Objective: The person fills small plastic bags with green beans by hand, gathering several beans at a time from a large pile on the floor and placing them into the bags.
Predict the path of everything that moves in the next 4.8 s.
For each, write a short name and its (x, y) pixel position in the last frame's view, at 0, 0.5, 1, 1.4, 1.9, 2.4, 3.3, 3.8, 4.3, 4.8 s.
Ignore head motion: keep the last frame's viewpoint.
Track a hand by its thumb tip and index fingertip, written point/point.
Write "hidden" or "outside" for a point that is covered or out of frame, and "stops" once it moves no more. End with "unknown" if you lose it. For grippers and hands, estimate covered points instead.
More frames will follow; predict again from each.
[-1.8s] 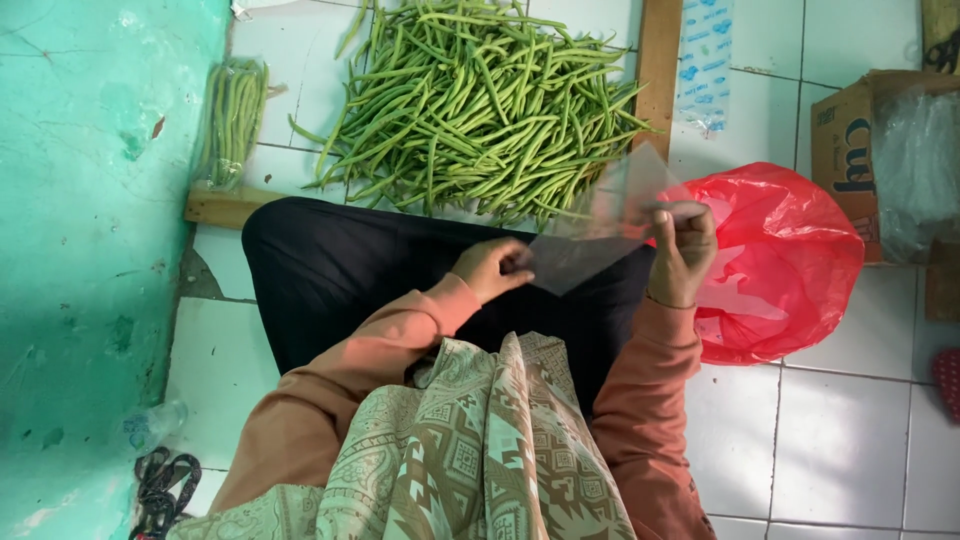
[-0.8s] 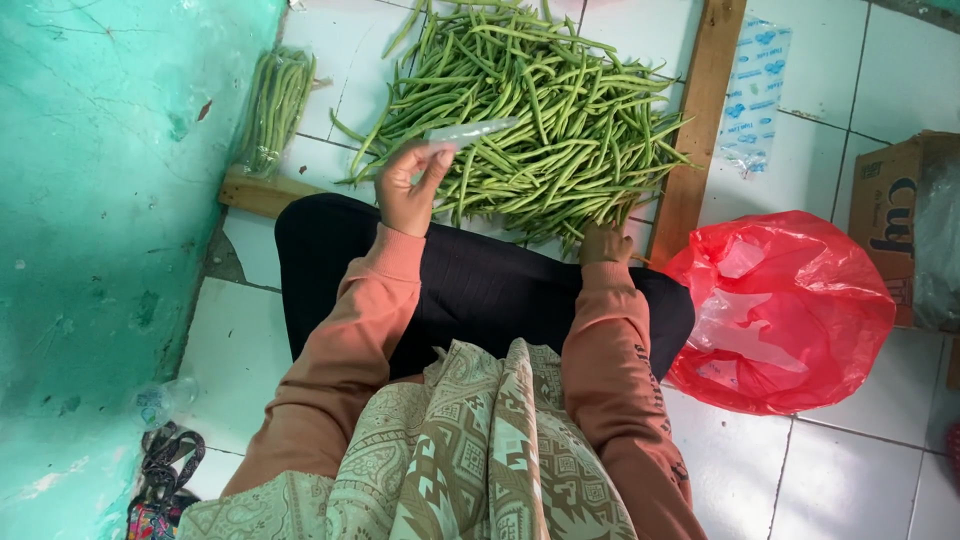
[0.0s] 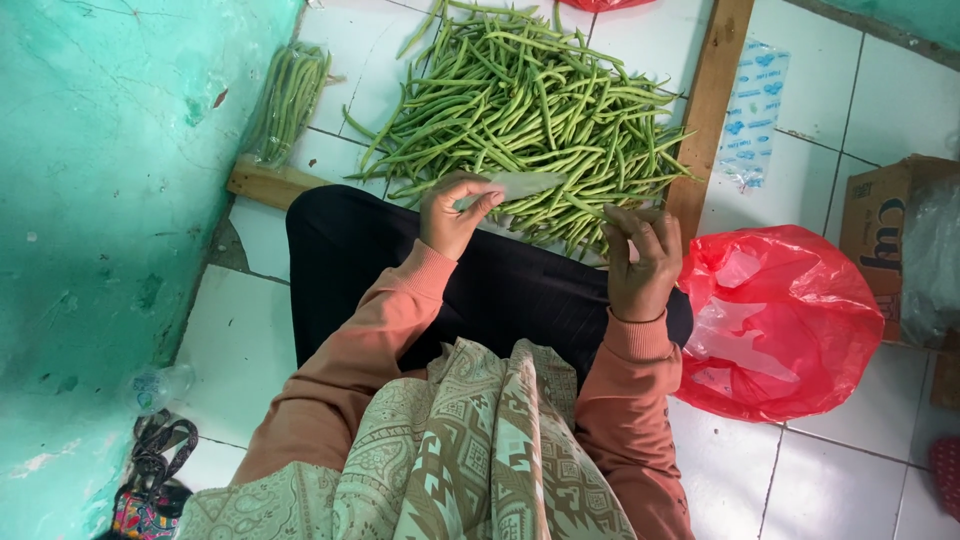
clear plastic bag: (514, 187) (536, 228) (530, 226) (531, 229) (539, 230) (534, 210) (490, 161) (510, 170) (555, 228) (559, 261)
green bean: (630, 234) (615, 250) (586, 232) (595, 235) (560, 231) hidden hidden hidden hidden hidden
green bean: hidden hidden hidden hidden hidden hidden hidden (684, 197) (639, 210) (616, 254)
left hand: (502, 190)/(500, 185) (522, 216)/(524, 212) (510, 213)/(512, 208) (517, 213)/(516, 208) (519, 214)/(524, 211) (517, 204)/(517, 196) (472, 149)/(473, 141) (493, 160)/(493, 152) (547, 219)/(548, 214) (559, 251)/(556, 251)
right hand: (604, 220)/(608, 207) (573, 233)/(575, 229) (600, 248)/(608, 235) (627, 246)/(630, 241) (579, 231)/(577, 220) (570, 208)/(570, 206) (575, 187)/(577, 181) (736, 216)/(735, 209) (637, 219)/(652, 207) (553, 233)/(563, 236)

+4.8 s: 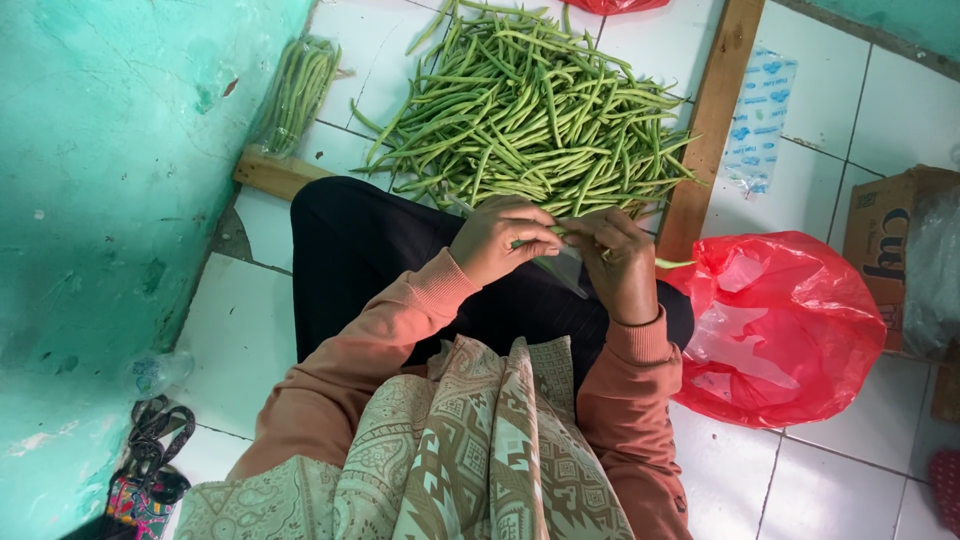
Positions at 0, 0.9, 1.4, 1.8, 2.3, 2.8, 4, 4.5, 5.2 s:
clear plastic bag: (561, 255) (546, 223) (539, 205) (536, 209) (536, 207) (539, 231) (554, 230) stops
green bean: (618, 249) (626, 240) (705, 263) (681, 263) (665, 257) (616, 245) (565, 234) (554, 233) hidden
left hand: (562, 244)/(558, 245) (535, 207)/(534, 203) (520, 198)/(519, 187) (522, 199)/(520, 190) (530, 197)/(529, 190) (549, 213)/(551, 210) (545, 215)/(544, 207) (546, 215)/(546, 209) (531, 218)/(556, 200)
right hand: (555, 226)/(565, 230) (654, 278)/(670, 251) (776, 308)/(763, 285) (734, 289)/(723, 273) (713, 280)/(706, 272) (653, 263)/(633, 250) (595, 233)/(606, 235) (570, 234)/(576, 230) (594, 225)/(590, 228)

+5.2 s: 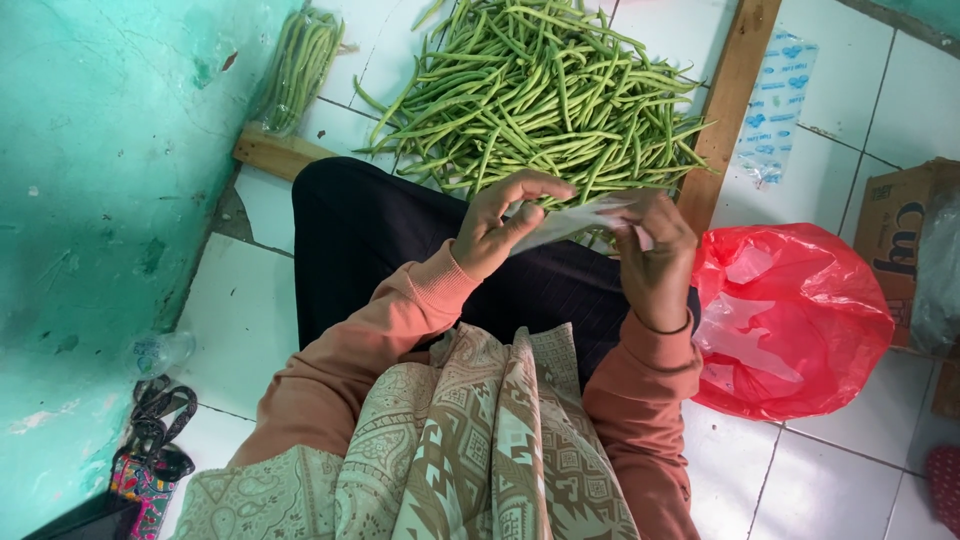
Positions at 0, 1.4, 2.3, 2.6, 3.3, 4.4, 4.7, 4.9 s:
clear plastic bag: (570, 222) (580, 178) (470, 106) (482, 112) (541, 152) (551, 205) (551, 212) (556, 212)
green bean: hidden (549, 190) (448, 113) (459, 117) hidden hidden hidden hidden
green bean: hidden hidden hidden (644, 170) (740, 165) (545, 201) stops
left hand: (545, 206)/(571, 188) (535, 203)/(528, 199) (465, 137)/(462, 120) (469, 145)/(467, 127) (504, 187)/(504, 171) (540, 221)/(551, 215) (535, 226)/(547, 218) (539, 238)/(552, 217)
right hand: (609, 215)/(604, 217) (675, 175)/(673, 179) (601, 188)/(596, 175) (673, 192)/(673, 176) (835, 265)/(831, 236) (589, 184)/(595, 183) (574, 204)/(587, 167) (596, 187)/(602, 172)

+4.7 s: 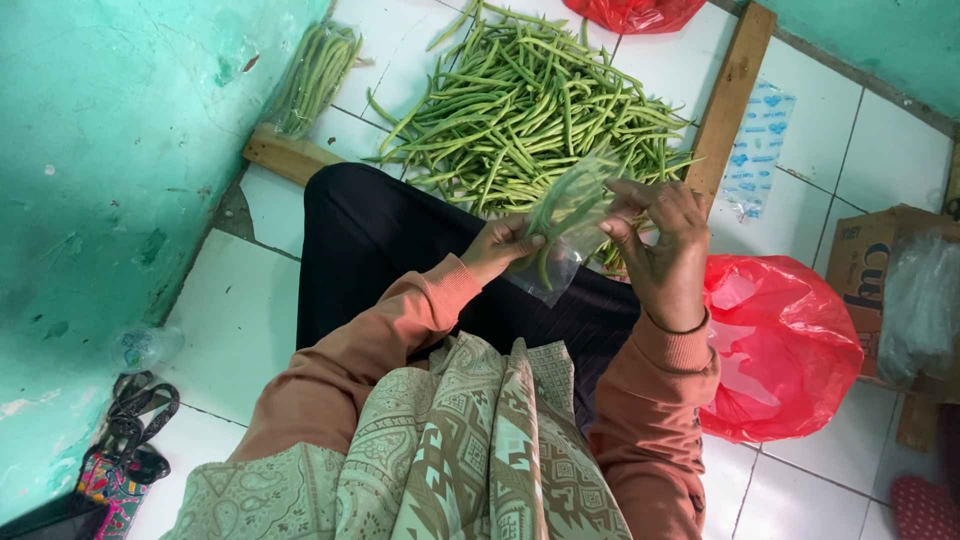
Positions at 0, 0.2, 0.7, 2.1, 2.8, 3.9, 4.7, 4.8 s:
clear plastic bag: (567, 225) (573, 225) (567, 205) (505, 139) (531, 170) (546, 173) (568, 197) (571, 198)
green bean: hidden hidden hidden hidden hidden (762, 199) (662, 220) (641, 216)
left hand: (547, 239)/(557, 232) (551, 250)/(564, 231) (551, 243)/(544, 228) (498, 173)/(495, 157) (505, 208)/(502, 193) (515, 206)/(511, 199) (529, 214)/(529, 201) (530, 216)/(532, 204)
right hand: (596, 216)/(610, 183) (617, 202)/(623, 189) (655, 176)/(664, 164) (607, 204)/(608, 192) (536, 220)/(545, 210) (849, 282)/(821, 261) (721, 229)/(708, 222) (704, 223)/(689, 214)

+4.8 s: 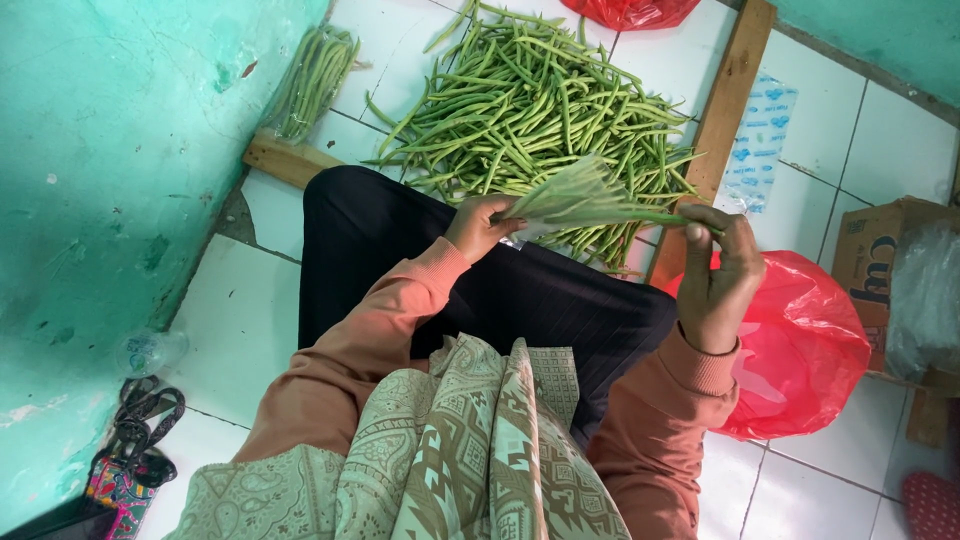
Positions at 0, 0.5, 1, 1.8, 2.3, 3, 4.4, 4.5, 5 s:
clear plastic bag: (570, 198) (571, 209) (565, 219) (573, 227) (572, 200) (496, 132) (493, 139) stops
green bean: (638, 214) (575, 207) (565, 217) hidden hidden hidden hidden hidden hidden
green bean: hidden hidden hidden hidden hidden hidden (670, 182) (663, 182) (695, 199)
left hand: (529, 216)/(531, 205) (540, 234)/(543, 222) (542, 244)/(550, 233) (552, 264)/(552, 240) (551, 244)/(540, 223) (490, 169)/(481, 148) stops
right hand: (701, 221)/(686, 212) (614, 201)/(623, 201) (588, 220)/(606, 204) (608, 219)/(635, 198) (650, 177)/(658, 178) (590, 233)/(594, 220) (659, 235)/(667, 222) (659, 235)/(668, 222) (643, 236)/(656, 217)

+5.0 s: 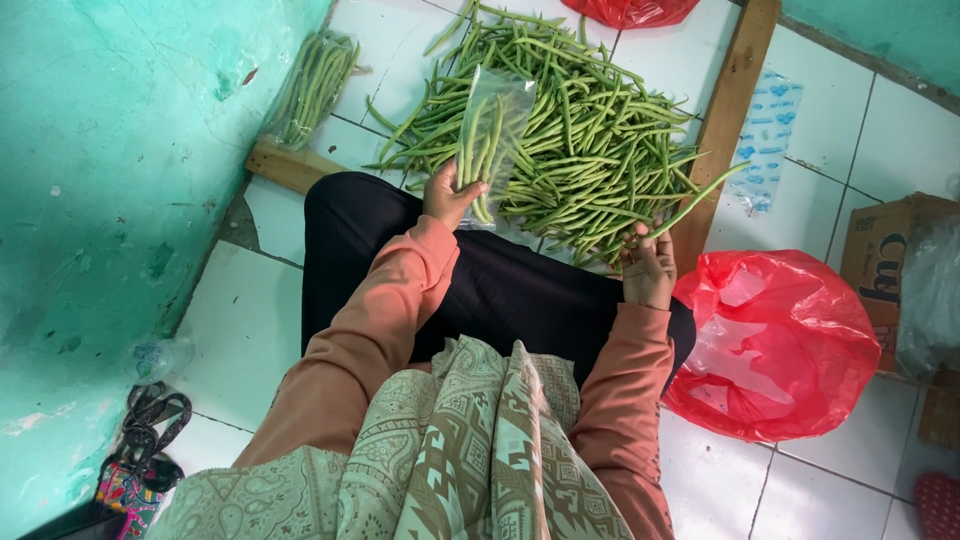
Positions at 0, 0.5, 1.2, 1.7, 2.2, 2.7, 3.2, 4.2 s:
clear plastic bag: (492, 144) (495, 146) (498, 145) (498, 147) (501, 145) (500, 147) (511, 151) (537, 207)
green bean: (696, 201) (654, 237) (617, 238) (615, 241) (579, 267) (507, 270) (593, 245) (620, 228)
left hand: (488, 180)/(478, 159) (489, 182)/(478, 161) (488, 184)/(477, 159) (489, 184)/(478, 158) (489, 186)/(481, 165) (488, 185)/(481, 166) (493, 191)/(487, 170) (507, 217)/(508, 197)
right hand: (644, 239)/(657, 219) (611, 233)/(606, 228) (632, 233)/(628, 229) (655, 235)/(644, 234) (607, 231)/(599, 223) (522, 292)/(518, 275) (610, 270)/(613, 252) (645, 230)/(653, 224)

